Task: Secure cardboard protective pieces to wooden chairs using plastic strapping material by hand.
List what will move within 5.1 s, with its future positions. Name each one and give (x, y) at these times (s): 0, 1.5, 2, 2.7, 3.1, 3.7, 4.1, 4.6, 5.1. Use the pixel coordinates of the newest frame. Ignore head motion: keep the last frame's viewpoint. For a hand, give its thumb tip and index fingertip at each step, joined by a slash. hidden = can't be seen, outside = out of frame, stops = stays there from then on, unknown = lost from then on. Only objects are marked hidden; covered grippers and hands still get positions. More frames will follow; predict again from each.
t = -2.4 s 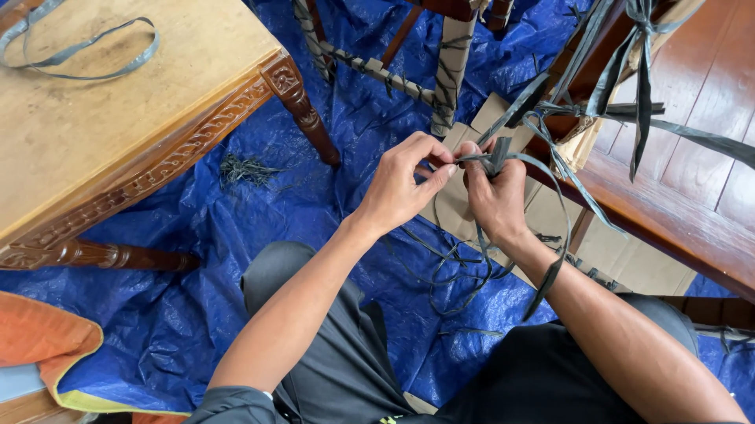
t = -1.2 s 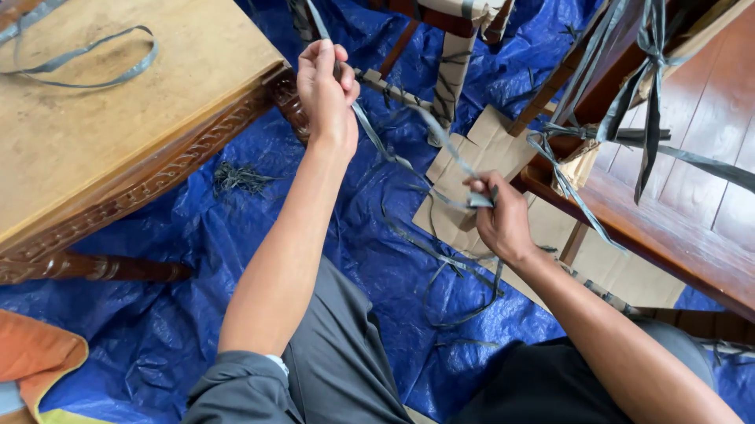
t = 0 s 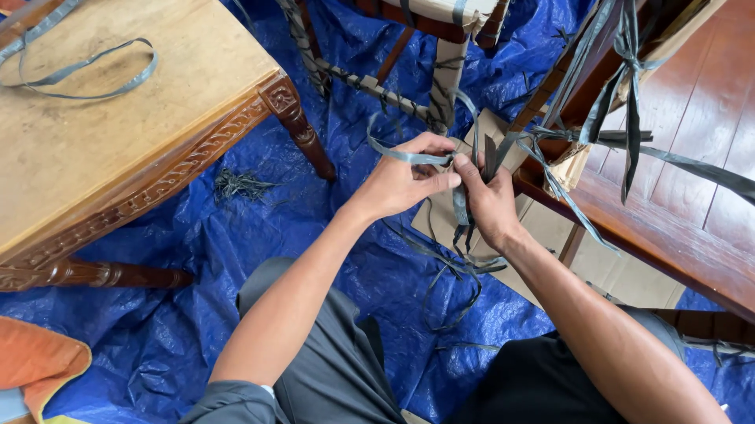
bundle of grey plastic straps: (472, 183) (463, 183) (448, 196) (424, 239) (426, 238) (466, 203) (471, 207) (465, 214) (461, 211)
left hand: (457, 189)/(453, 150) (380, 89)/(397, 86) (418, 116)/(437, 125) (443, 134)/(458, 140) (456, 117)/(468, 125) (332, 80)/(346, 94) (355, 119)/(350, 122) (430, 157)/(437, 141) (438, 162)/(430, 165)
right hand: (461, 159)/(453, 175) (440, 181)/(449, 156) (425, 192)/(427, 168) (412, 233)/(405, 228) (399, 252)/(395, 238) (456, 168)/(453, 180) (473, 157)/(463, 169) (449, 174)/(444, 189) (441, 182)/(446, 198)

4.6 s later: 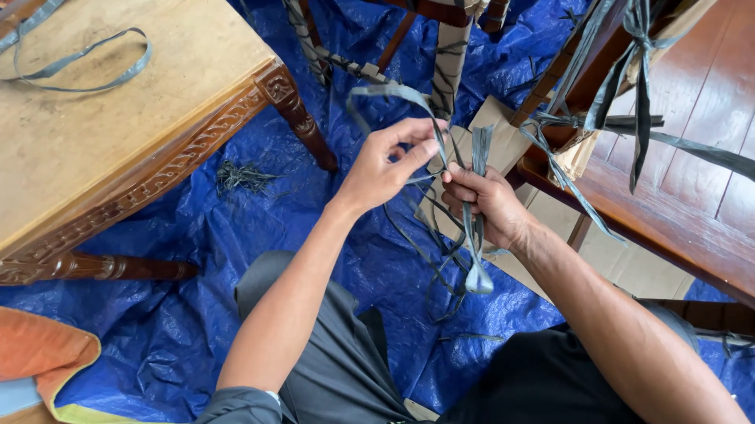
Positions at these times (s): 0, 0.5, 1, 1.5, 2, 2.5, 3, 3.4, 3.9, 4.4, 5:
bundle of grey plastic straps: (470, 206) (466, 203) (467, 196) (481, 190) (470, 186) (463, 199) (470, 188) (452, 196) (470, 172) (494, 166) (486, 167)
left hand: (434, 147)/(441, 131) (442, 153)/(434, 156) (434, 179)/(438, 170) (375, 131)/(375, 132) (311, 79)/(316, 69) (272, 76)/(272, 58) (354, 79)/(362, 68) (395, 81)/(406, 71) (427, 134)/(410, 151) (372, 102)/(391, 115) (353, 81)/(368, 82)
right hand: (453, 165)/(449, 180) (446, 173)/(450, 190) (446, 173)/(440, 187) (480, 149)/(469, 167) (464, 168)/(457, 186) (463, 190)/(461, 198) (449, 172)/(439, 177) (426, 197)/(422, 188) (454, 151)/(455, 166) (481, 145)/(471, 158) (482, 142)/(482, 152)

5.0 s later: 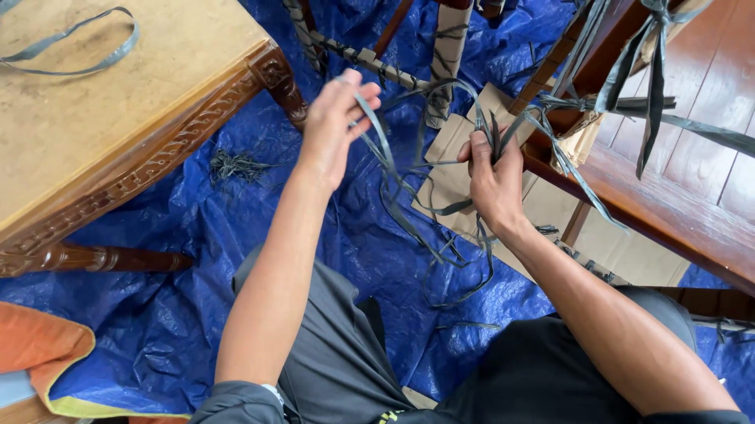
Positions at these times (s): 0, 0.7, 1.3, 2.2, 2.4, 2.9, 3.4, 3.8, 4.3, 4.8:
bundle of grey plastic straps: (479, 159) (447, 177) (421, 206) (448, 205) (452, 206) (461, 204) (470, 187) (463, 193) (457, 194) (473, 197)
single grey plastic strap: (54, 40) (54, 40) (54, 40) (54, 40) (54, 40) (54, 40) (54, 40) (54, 40) (60, 58) (227, 63)
left hand: (343, 72)/(359, 72) (361, 86)/(376, 86) (290, 60)/(302, 56) (191, 47)/(259, 39) (187, 52)/(241, 42) (303, 90)/(308, 87) (407, 173)/(401, 142) (290, 83)/(279, 71) (189, 63)/(166, 55) (328, 78)/(336, 68)
right hand: (475, 134)/(476, 144) (440, 152)/(446, 162) (414, 216)/(415, 212) (489, 212)/(491, 214) (494, 216)/(497, 219) (486, 205)/(488, 199) (461, 168)/(467, 186) (465, 167)/(471, 182) (469, 161)/(470, 183) (478, 150)/(475, 176)

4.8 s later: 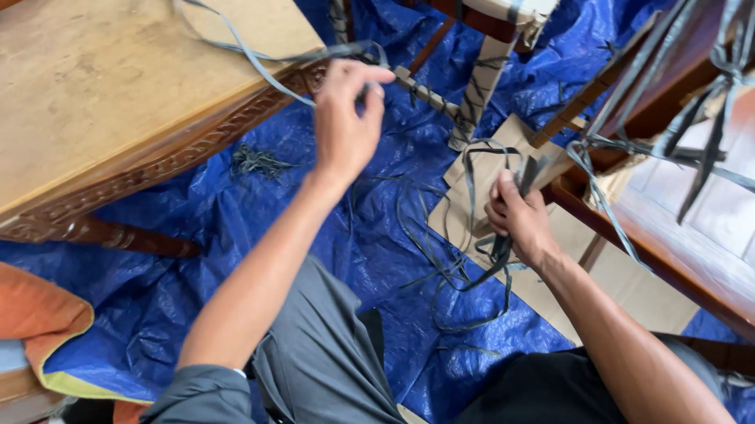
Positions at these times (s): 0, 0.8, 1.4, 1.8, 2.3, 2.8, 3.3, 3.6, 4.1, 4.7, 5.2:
bundle of grey plastic straps: (495, 218) (507, 211) (518, 206) (513, 209) (497, 204) (477, 227) (508, 207) (509, 203) (505, 209) stops
single grey plastic strap: (301, 61) (443, 134) (411, 66) (473, 172) (477, 157) (422, 130) (496, 157) (498, 176) stops
left hand: (375, 85)/(385, 77) (433, 136)/(428, 116) (399, 90)/(401, 55) (445, 224)/(451, 224) (456, 160)/(469, 139) (392, 83)/(422, 79) (474, 166)/(477, 166) (465, 182)/(457, 181) (477, 172)/(482, 164) (475, 174)/(480, 164) (474, 178)/(480, 167)
right hand: (507, 173)/(500, 197) (492, 175)/(500, 203) (518, 179)/(506, 202) (513, 166)/(485, 167) (479, 187)/(474, 189) (468, 208)/(472, 219) (506, 166)/(481, 175) (499, 167)/(484, 173) (490, 172)/(481, 181) stops

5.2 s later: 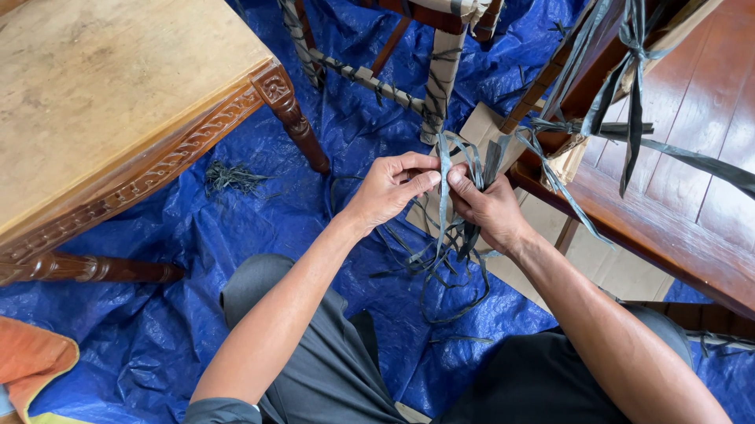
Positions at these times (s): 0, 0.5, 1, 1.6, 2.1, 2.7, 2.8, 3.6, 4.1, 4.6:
single grey plastic strap: (445, 183) (438, 183) (435, 177) (435, 173) (437, 171) (435, 167) (433, 167) (432, 175) (430, 173) (432, 168)
left hand: (436, 179)/(442, 166) (436, 176)/(433, 173) (432, 177)/(426, 174) (433, 180)/(424, 176) (442, 181)/(434, 172) (438, 172)/(435, 156) (436, 173)/(433, 157) (442, 178)/(432, 169) (445, 184)/(432, 176) (435, 172)/(425, 166)
right hand: (455, 171)/(446, 181) (446, 177)/(441, 180) (437, 186)/(442, 186) (435, 187)/(441, 187) (442, 185)/(448, 189) (439, 186)/(447, 185) (436, 186)/(444, 187) (440, 181)/(447, 185) (447, 178)/(451, 180) (438, 186)/(444, 188)

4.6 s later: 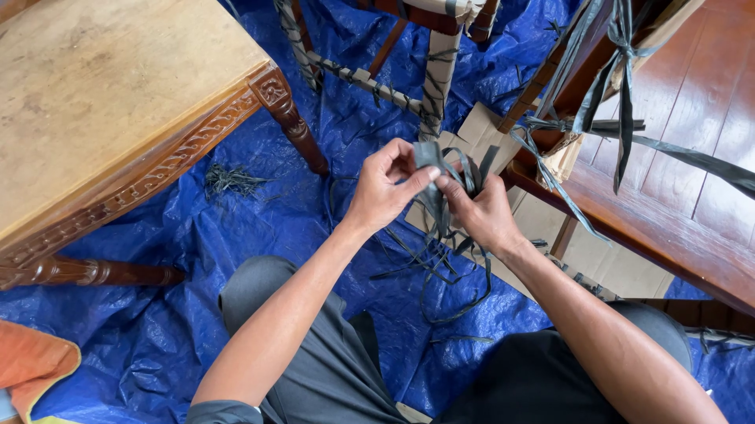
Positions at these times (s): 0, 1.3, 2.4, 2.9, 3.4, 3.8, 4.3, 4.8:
right hand: (436, 185)/(442, 187) (442, 178)/(444, 177) (442, 179)/(447, 178) (442, 182)/(446, 182) (443, 183)/(450, 187) (445, 175)/(447, 180) stops

